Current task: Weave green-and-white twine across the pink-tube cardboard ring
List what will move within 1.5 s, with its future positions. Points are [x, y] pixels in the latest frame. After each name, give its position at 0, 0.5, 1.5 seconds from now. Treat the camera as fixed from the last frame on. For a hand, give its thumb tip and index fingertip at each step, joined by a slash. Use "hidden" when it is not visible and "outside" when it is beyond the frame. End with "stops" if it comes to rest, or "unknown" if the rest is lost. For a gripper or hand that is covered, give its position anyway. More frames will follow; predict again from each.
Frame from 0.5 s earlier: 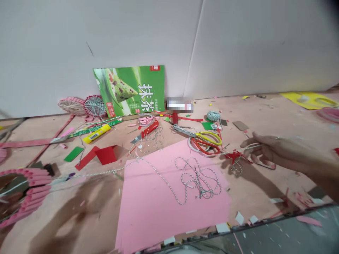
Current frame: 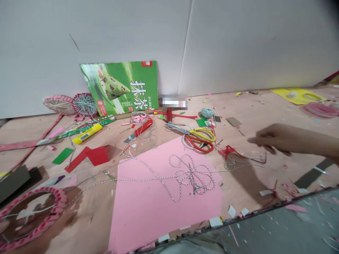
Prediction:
right hand: [238, 138]/[254, 147] [199, 143]/[200, 135] [202, 125]/[200, 113]

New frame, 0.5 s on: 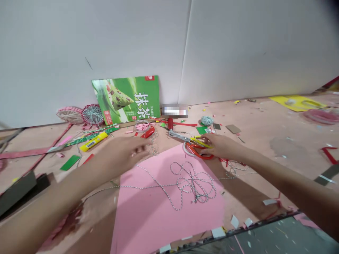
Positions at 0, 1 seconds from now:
left hand: [161, 148]/[164, 143] [198, 121]/[198, 125]
right hand: [200, 150]/[201, 142] [202, 133]/[200, 121]

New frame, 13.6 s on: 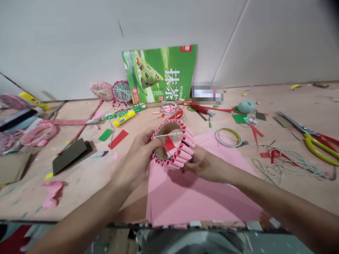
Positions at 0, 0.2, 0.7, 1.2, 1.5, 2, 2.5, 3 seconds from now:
pink-tube cardboard ring: [173, 144] [179, 169] [184, 174] [191, 177] [196, 184] [197, 188] [192, 173] [201, 142]
green-and-white twine strand: [278, 166] [275, 183] [251, 176] [281, 181] [276, 195] [282, 202] [304, 217] [294, 187]
left hand: [171, 136]/[172, 129] [178, 167]/[174, 160] [186, 173]/[177, 157] [195, 190]/[178, 165] [197, 204]/[180, 169] [198, 216]/[185, 173] [194, 199]/[179, 160] [202, 165]/[189, 135]
right hand: [182, 170]/[186, 176] [211, 181]/[204, 184] [211, 191]/[204, 181] [214, 192]/[209, 167] [223, 199]/[217, 190] [202, 201]/[193, 198] unknown

